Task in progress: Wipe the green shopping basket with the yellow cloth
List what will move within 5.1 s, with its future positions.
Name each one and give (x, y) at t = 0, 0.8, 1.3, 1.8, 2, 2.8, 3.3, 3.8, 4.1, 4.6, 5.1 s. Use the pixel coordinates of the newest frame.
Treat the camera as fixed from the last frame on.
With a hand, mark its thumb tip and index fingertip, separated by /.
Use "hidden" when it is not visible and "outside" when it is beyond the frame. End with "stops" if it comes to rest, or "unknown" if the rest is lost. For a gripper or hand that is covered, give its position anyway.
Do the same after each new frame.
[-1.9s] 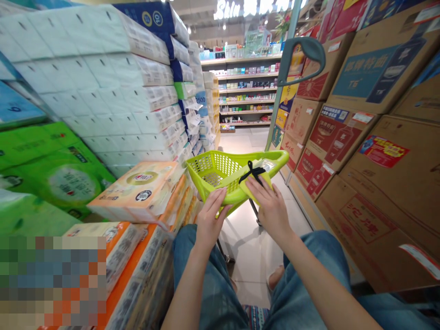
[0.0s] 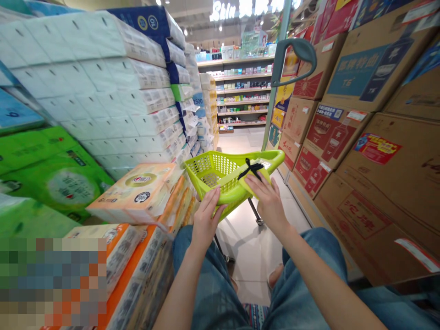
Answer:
green shopping basket cart: (225, 178) (227, 177) (226, 177) (230, 178) (228, 179) (232, 176) (229, 178) (224, 175) (226, 180) (236, 180) (240, 181)
yellow cloth with black ribbon: (254, 179) (264, 173) (268, 168) (278, 158) (276, 160) (274, 158) (263, 163) (263, 162) (269, 169) (286, 176) (256, 200)
left hand: (224, 206)/(222, 188) (228, 205)/(226, 186) (225, 206)/(224, 187) (218, 208)/(218, 192) (211, 208)/(212, 194) (240, 195)/(237, 176) (219, 193)/(219, 175) (219, 195)/(217, 178) (223, 202)/(219, 184) (235, 210)/(236, 189) (236, 215)/(239, 193)
right hand: (262, 199)/(244, 179) (265, 196)/(249, 173) (272, 187)/(257, 168) (279, 173)/(267, 160) (276, 177)/(265, 162) (273, 172)/(263, 158) (261, 175)/(252, 161) (262, 179)/(253, 163) (267, 186)/(258, 167) (284, 196)/(277, 174) (251, 218)/(245, 200)

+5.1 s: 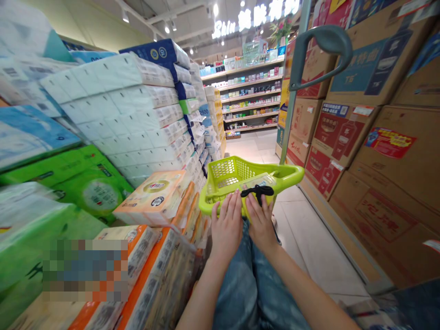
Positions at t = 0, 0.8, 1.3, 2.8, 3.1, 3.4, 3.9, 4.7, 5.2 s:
green shopping basket cart: (242, 182) (247, 184) (248, 181) (250, 186) (247, 184) stops
yellow cloth with black ribbon: (258, 200) (294, 184) (274, 192) (308, 187) (266, 193) (300, 186) (260, 197) (278, 192) (255, 200)
right hand: (255, 218)/(246, 200) (283, 206)/(282, 181) (275, 213)/(265, 190) (301, 209)/(295, 178) (261, 216)/(251, 188) (295, 208)/(286, 181) (260, 218)/(248, 196) (279, 214)/(268, 189) (253, 221)/(245, 196)

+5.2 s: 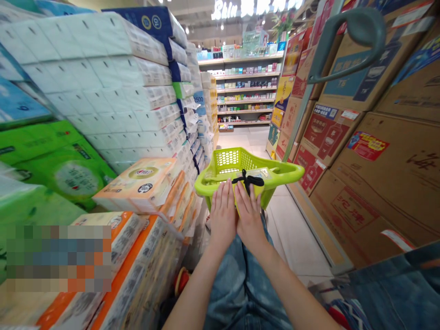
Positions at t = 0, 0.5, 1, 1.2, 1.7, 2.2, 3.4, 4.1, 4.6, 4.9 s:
yellow cloth with black ribbon: (248, 189) (294, 181) (250, 190) (273, 185) (259, 188) (297, 182) (259, 188) (283, 185) (280, 182) (285, 183)
right hand: (245, 209)/(240, 184) (283, 203)/(288, 175) (246, 210)/(239, 188) (270, 204)/(264, 181) (251, 209)/(248, 183) (287, 203)/(290, 176) (255, 211)/(249, 185) (272, 206)/(278, 177) (275, 204)/(271, 179) (275, 204)/(278, 173)

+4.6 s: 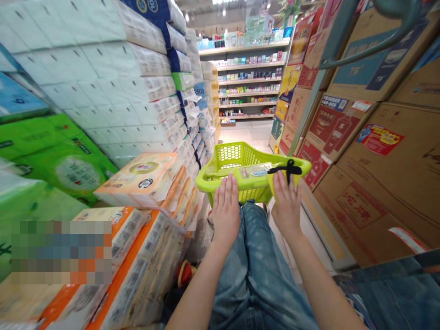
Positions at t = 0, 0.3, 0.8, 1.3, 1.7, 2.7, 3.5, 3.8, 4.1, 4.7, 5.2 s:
yellow cloth with black ribbon: (285, 178) (290, 179) (277, 179) (257, 185) (287, 179) (296, 183) (292, 183) (254, 189) (279, 183) (296, 181) (292, 182)
right hand: (279, 200)/(275, 175) (279, 200)/(284, 169) (275, 202)/(269, 176) (250, 206)/(246, 180) (281, 202)/(278, 176) (281, 202)/(292, 173) (278, 201)/(289, 176) (250, 207)/(242, 187) (273, 201)/(269, 180) (289, 204)/(287, 176) (276, 203)/(289, 174)

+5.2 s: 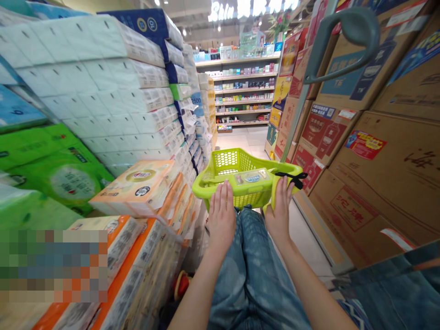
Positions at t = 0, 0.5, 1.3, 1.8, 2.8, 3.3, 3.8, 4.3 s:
yellow cloth with black ribbon: (285, 187) (264, 188) (265, 188) (249, 191) (247, 191) (285, 187) (262, 189) (264, 185)
right hand: (271, 208)/(281, 179) (263, 207)/(254, 187) (264, 207)/(256, 187) (246, 211)/(240, 189) (241, 211)/(233, 190) (271, 208)/(280, 182) (262, 208)/(254, 188) (256, 207)/(255, 181)

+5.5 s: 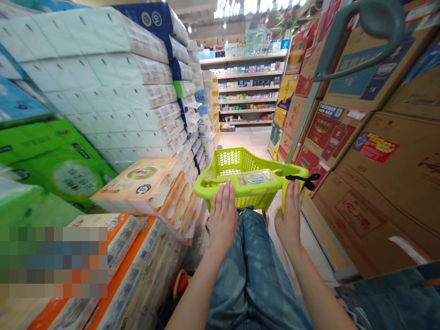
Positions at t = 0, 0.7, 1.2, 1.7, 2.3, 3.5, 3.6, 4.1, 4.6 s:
yellow cloth with black ribbon: (294, 191) (250, 195) (292, 189) (249, 196) (293, 189) (257, 192) (249, 195) (288, 190) (257, 196)
right hand: (281, 210)/(292, 182) (243, 216)/(236, 195) (282, 208)/(285, 186) (240, 217)/(236, 194) (281, 209)/(289, 182) (250, 215)/(247, 190) (244, 218)/(237, 195) (276, 210)/(284, 185) (253, 217)/(245, 197)

